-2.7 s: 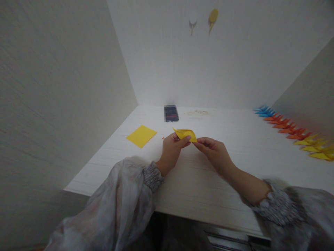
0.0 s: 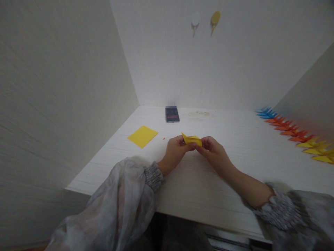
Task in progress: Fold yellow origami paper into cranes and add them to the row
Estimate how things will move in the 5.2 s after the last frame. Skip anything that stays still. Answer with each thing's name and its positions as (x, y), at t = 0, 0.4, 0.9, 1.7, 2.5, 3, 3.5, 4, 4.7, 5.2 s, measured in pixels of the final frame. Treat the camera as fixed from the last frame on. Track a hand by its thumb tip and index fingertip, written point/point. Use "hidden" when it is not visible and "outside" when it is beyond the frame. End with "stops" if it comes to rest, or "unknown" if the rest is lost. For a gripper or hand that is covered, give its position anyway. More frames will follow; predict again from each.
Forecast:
partly folded yellow origami paper: (193, 140) (194, 142) (193, 141) (189, 141) (187, 142) (191, 142) (192, 146) (186, 140) (194, 140) (194, 154)
left hand: (197, 144)/(196, 140) (194, 139)/(195, 141) (195, 139)/(194, 138) (193, 141)/(195, 141) (194, 139)/(196, 139) (195, 137)/(196, 142) (197, 142)/(196, 144) (190, 136)/(189, 138) (194, 139)/(193, 134) (201, 150)/(197, 146)
right hand: (195, 144)/(198, 145) (195, 148)/(199, 142) (198, 147)/(194, 138) (197, 151)/(190, 137) (195, 151)/(189, 142) (194, 149)/(196, 142) (195, 146)/(194, 147) (193, 150)/(195, 146) (206, 140)/(205, 137) (204, 145)/(203, 143)

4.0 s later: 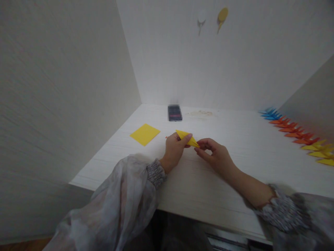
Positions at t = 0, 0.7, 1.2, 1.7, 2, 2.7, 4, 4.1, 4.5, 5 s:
partly folded yellow origami paper: (188, 139) (196, 139) (196, 153) (197, 152) (195, 150) (196, 143) stops
left hand: (193, 135)/(192, 137) (197, 138)/(195, 133) (204, 149)/(199, 145) (203, 148)/(198, 144) (202, 145)/(197, 143) (200, 144)/(197, 144) (202, 146)/(199, 140) stops
right hand: (195, 149)/(197, 145) (209, 139)/(208, 136) (206, 144)/(206, 142) (210, 140)/(208, 139) (205, 143)/(204, 139) (204, 141)/(203, 141) (202, 142)/(202, 142) (202, 142)/(203, 143) (202, 141)/(202, 143) (205, 139)/(203, 142)

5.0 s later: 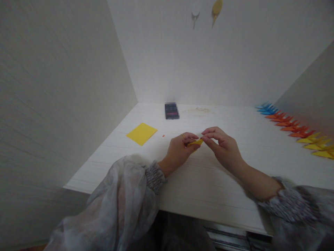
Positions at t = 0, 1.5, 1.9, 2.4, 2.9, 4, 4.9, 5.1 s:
partly folded yellow origami paper: (196, 143) (193, 153) (195, 152) (198, 150) (200, 150) (206, 145) (200, 148) (200, 148)
left hand: (201, 145)/(198, 139) (205, 147)/(196, 141) (202, 144)/(198, 139) (204, 149)/(197, 140) (204, 149)/(195, 139) (206, 162)/(199, 143) (203, 151)/(195, 138) (200, 156)/(195, 141)
right hand: (204, 137)/(202, 141) (199, 142)/(199, 147) (202, 140)/(200, 144) (203, 138)/(203, 142) (199, 142)/(199, 144) (208, 136)/(209, 137) (204, 139)/(203, 143) (205, 139)/(205, 144)

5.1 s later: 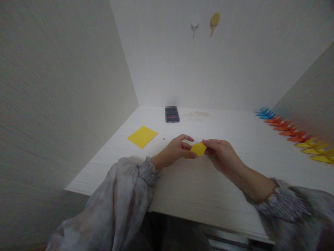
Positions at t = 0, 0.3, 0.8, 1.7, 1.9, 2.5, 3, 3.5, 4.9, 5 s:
partly folded yellow origami paper: (198, 149) (194, 154) (194, 157) (194, 157) (194, 156) (193, 156) stops
left hand: (198, 157)/(193, 142) (188, 157)/(188, 150) (190, 159)/(193, 160) (192, 158)/(193, 159) (191, 158)/(193, 158) (190, 156)/(192, 158) (194, 157)/(193, 157) (193, 158)/(192, 158) (187, 159)/(186, 157) (187, 159)/(188, 155)
right hand: (203, 141)/(203, 145) (200, 151)/(200, 152) (199, 160)/(195, 161) (201, 158)/(196, 162) (199, 157)/(197, 161) (197, 157)/(196, 160) (194, 155)/(194, 160) (195, 157)/(197, 160) (197, 158)/(200, 159) (197, 158)/(200, 159)

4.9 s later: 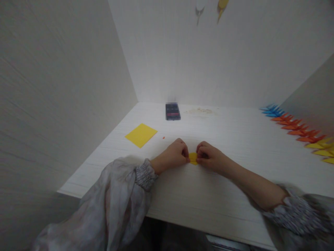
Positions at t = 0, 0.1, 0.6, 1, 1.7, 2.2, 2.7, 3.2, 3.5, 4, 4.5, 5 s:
partly folded yellow origami paper: (193, 158) (193, 159) (193, 159) (193, 157) (194, 158) (193, 159) (193, 159) (189, 161) (190, 161) (192, 157) (192, 163) (191, 165)
left hand: (188, 161)/(187, 159) (188, 160)/(189, 156) (188, 161)/(191, 157) (188, 161)/(198, 163) (188, 165)/(195, 163) (188, 164)/(193, 164) (185, 164)/(191, 163) (189, 170)/(197, 158) (191, 166)/(195, 158) (191, 151)/(190, 154) (192, 160)/(189, 158) (188, 160)/(191, 161)
right hand: (199, 159)/(202, 161) (198, 160)/(202, 161) (199, 160)/(200, 157) (199, 160)/(199, 157) (205, 160)/(199, 156) (200, 159)/(197, 156) (201, 160)/(197, 157) (197, 159)/(195, 159) (198, 159)/(196, 160) (195, 156)/(195, 160) (195, 160)/(192, 161) (195, 161)/(193, 164)

